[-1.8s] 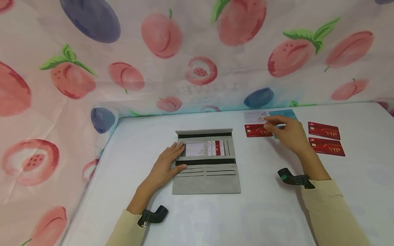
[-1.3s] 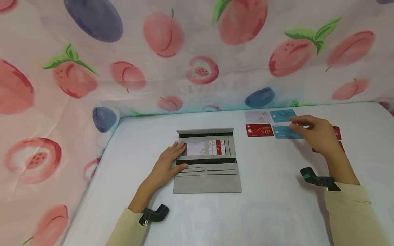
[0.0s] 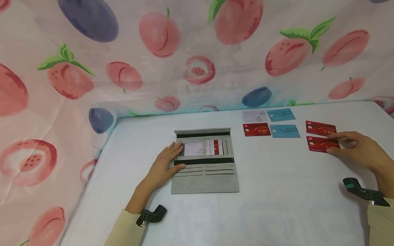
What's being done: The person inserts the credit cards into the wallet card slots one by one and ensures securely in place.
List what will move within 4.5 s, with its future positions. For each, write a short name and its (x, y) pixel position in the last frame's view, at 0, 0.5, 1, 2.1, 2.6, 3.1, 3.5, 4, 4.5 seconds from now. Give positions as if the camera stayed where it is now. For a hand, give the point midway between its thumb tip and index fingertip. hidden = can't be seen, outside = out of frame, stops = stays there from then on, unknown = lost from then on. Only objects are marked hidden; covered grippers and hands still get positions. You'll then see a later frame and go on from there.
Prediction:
red VIP card: (324, 144) (324, 143) (325, 143) (300, 133) (279, 135) (258, 133) (240, 138) (235, 143) (235, 145)
right hand: (329, 141) (328, 143) (330, 140) (308, 128) (287, 130) (266, 129) (247, 133) (243, 139) (243, 142)

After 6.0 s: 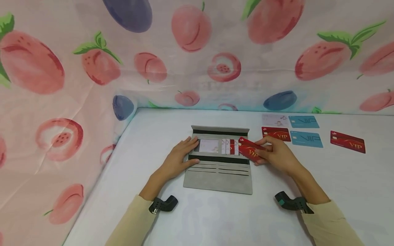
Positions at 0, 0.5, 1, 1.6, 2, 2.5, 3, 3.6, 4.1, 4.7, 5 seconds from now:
red VIP card: (252, 150) (252, 151) (251, 149) (251, 149) (251, 148) (249, 148) (246, 148) (244, 148) (244, 152) stops
right hand: (254, 148) (255, 147) (253, 146) (256, 149) (257, 149) (254, 150) (249, 150) (245, 148) (247, 152) stops

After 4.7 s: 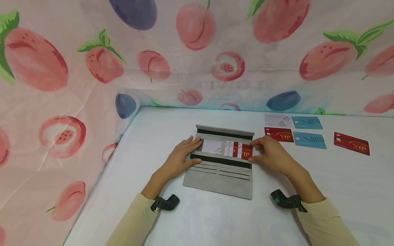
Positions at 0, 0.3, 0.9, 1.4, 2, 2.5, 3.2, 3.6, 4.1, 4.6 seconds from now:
right hand: (250, 153) (251, 153) (247, 151) (245, 151) (246, 151) (246, 151) (275, 136) (287, 133) (288, 134) (285, 135)

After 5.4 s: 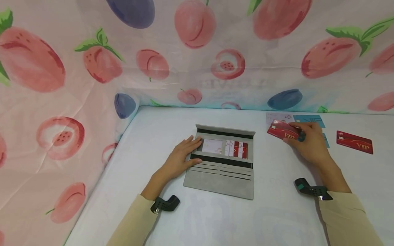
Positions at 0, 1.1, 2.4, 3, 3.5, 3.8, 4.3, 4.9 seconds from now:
red VIP card: (283, 131) (274, 147) (263, 150) (261, 156) stops
right hand: (289, 131) (279, 144) (268, 150) (265, 152) (264, 151) (264, 152) stops

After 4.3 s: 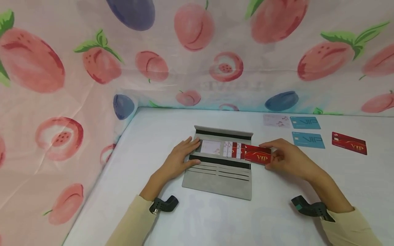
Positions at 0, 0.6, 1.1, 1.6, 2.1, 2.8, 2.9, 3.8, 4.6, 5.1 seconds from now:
red VIP card: (258, 154) (258, 153) (257, 154) (254, 153) (252, 153) (249, 151) stops
right hand: (263, 156) (264, 155) (263, 155) (260, 156) (255, 155) (251, 153) stops

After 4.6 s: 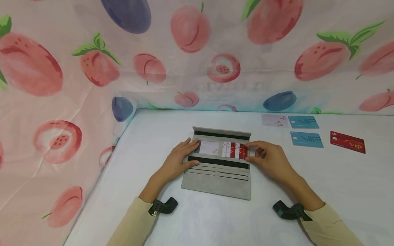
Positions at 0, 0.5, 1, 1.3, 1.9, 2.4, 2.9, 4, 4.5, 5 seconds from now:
blue VIP card: (307, 139) (307, 139) (307, 139) (307, 139) (307, 139) (307, 139) (307, 139) (308, 137) (306, 135) (287, 133)
right hand: (247, 153) (247, 153) (247, 153) (259, 145) (309, 136) (309, 140) (311, 140) (312, 138) (315, 133) (298, 132)

